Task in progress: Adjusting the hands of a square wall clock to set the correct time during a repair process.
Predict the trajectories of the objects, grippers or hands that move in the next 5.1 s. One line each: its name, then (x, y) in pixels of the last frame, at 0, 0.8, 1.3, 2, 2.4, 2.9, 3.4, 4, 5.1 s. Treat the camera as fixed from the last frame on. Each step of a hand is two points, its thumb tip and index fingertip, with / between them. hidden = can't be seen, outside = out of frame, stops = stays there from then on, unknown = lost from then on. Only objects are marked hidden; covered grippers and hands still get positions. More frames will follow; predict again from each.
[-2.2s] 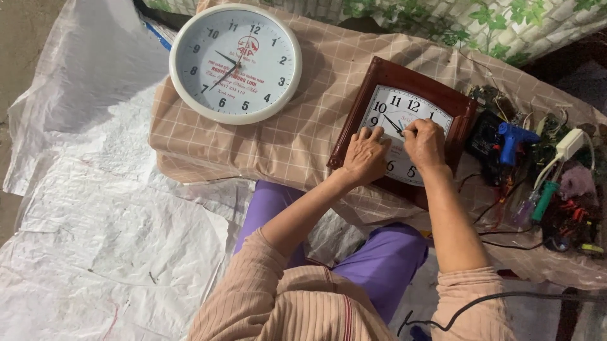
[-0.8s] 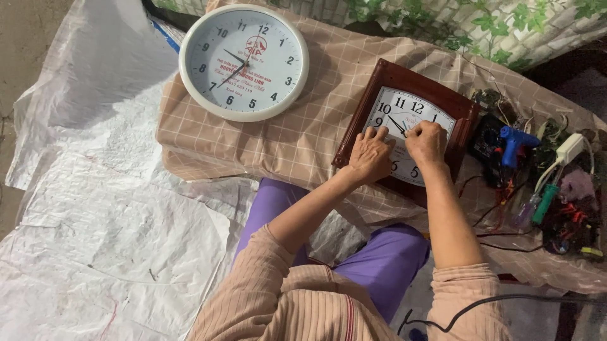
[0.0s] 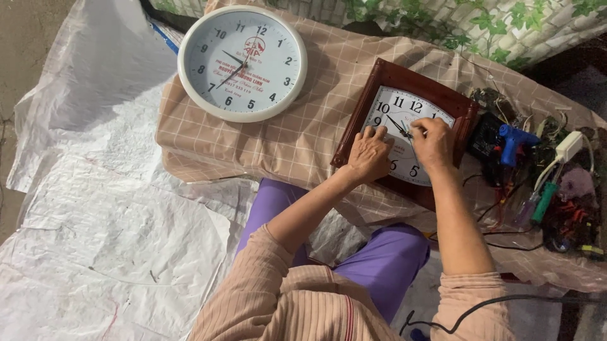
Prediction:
left hand: (389, 160)/(386, 151) (388, 158)/(388, 150) (389, 158)/(389, 150) (389, 160)/(390, 148) (393, 158)/(388, 147) (394, 156)/(387, 148) (391, 157)/(386, 148) (379, 152)/(389, 138) (344, 134)/(349, 117)

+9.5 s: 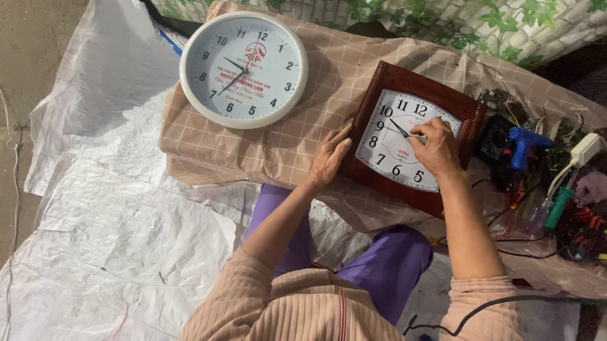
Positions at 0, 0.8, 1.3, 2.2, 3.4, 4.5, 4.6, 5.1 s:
left hand: (349, 140)/(352, 122) (351, 142)/(353, 122) (351, 141)/(353, 123) (352, 138)/(351, 118) (384, 136)/(385, 131) (397, 141)/(394, 138) (394, 141)/(393, 139) (397, 146)/(393, 143)

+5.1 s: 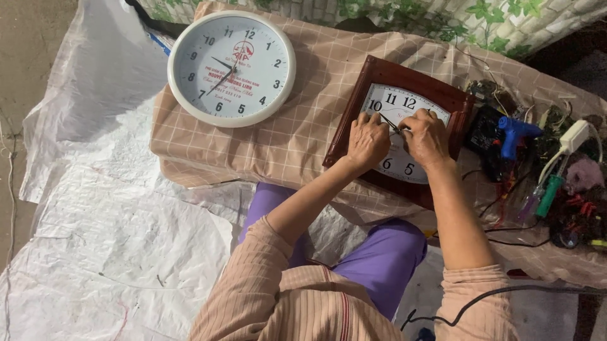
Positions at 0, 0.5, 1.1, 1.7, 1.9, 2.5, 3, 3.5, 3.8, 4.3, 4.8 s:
left hand: (386, 141)/(383, 138) (386, 143)/(385, 136) (350, 138)/(352, 127) (323, 128)/(325, 119) stops

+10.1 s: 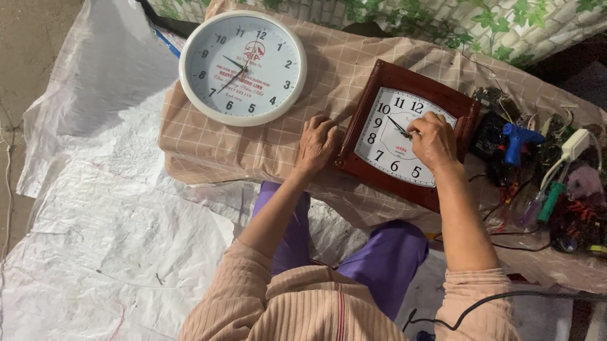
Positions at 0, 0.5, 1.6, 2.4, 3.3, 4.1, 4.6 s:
black clock hands of the square clock: (400, 129) (409, 135) (411, 133) (415, 133) (417, 134) (409, 132) (407, 131)
left hand: (337, 128)/(335, 123) (337, 129)/(337, 121) (401, 129)/(400, 130) (418, 121)/(419, 124) (410, 128)/(406, 129) (406, 121)/(403, 122) (401, 123)/(399, 126)
right hand: (414, 135)/(410, 131) (433, 144)/(435, 135) (445, 206)/(456, 196) (449, 206)/(460, 193) (452, 206)/(464, 193) (448, 205)/(461, 193) (449, 206)/(459, 193)

